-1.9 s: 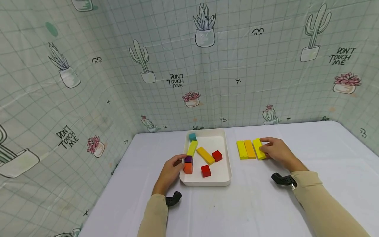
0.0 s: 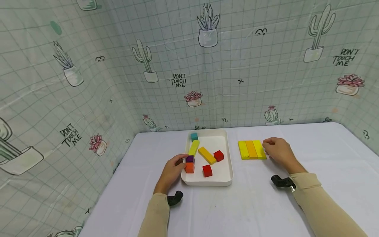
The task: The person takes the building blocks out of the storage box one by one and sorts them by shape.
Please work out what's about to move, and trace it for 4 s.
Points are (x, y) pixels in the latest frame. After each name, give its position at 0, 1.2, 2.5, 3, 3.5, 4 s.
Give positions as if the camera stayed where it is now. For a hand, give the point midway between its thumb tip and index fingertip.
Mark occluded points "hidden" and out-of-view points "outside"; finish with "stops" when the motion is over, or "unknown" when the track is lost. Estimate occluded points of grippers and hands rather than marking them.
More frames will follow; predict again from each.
right hand: (263, 143) (220, 136) (206, 152) (207, 152) stops

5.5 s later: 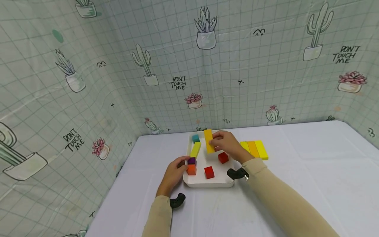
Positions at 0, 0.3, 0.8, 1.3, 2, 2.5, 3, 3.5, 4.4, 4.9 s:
orange-yellow rectangular block: (209, 141) (215, 140) (222, 145) (229, 144) (244, 144) (257, 142) (265, 140) (270, 144) (271, 150) (270, 150)
right hand: (211, 139) (218, 136) (225, 137) (232, 137) (246, 137) (260, 136) (269, 134) (272, 139) (271, 145) (271, 147)

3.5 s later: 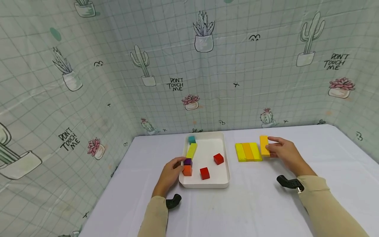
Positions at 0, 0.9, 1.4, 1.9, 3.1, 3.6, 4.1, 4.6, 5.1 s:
right hand: (266, 141) (265, 147) (265, 148) (267, 147) (252, 141) (226, 140) (210, 141) (202, 139) (195, 147)

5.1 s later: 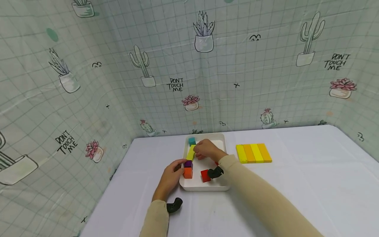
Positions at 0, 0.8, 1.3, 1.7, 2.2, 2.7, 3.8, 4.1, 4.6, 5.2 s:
pale yellow rectangular block: (191, 152) (189, 152) (187, 153) (189, 152) (196, 144) (208, 141) (234, 144) (244, 144) (255, 144) (268, 144)
right hand: (196, 148) (195, 145) (190, 150) (192, 149) (198, 141) (210, 139) (237, 141) (245, 141) (257, 140) (270, 138)

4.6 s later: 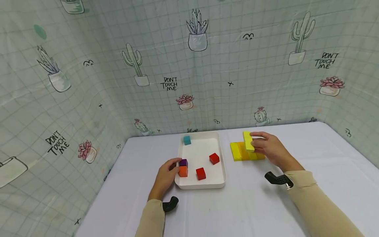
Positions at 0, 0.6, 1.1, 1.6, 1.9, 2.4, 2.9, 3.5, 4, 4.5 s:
pale yellow rectangular block: (249, 142) (262, 141) (267, 143) (270, 148) (269, 149) (269, 149) (268, 150) stops
right hand: (251, 138) (263, 136) (268, 138) (269, 143) (269, 145) (269, 145) (268, 146) (269, 145) (270, 144) (268, 141)

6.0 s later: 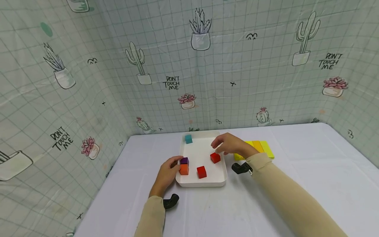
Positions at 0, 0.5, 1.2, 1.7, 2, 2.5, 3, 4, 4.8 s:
red cube: (215, 157) (214, 158) (214, 158) (211, 152) (213, 150) (221, 148) (231, 151) (244, 164) (244, 170)
right hand: (215, 149) (214, 155) (214, 156) (212, 151) (214, 149) (222, 147) (232, 148) (244, 161) (244, 167)

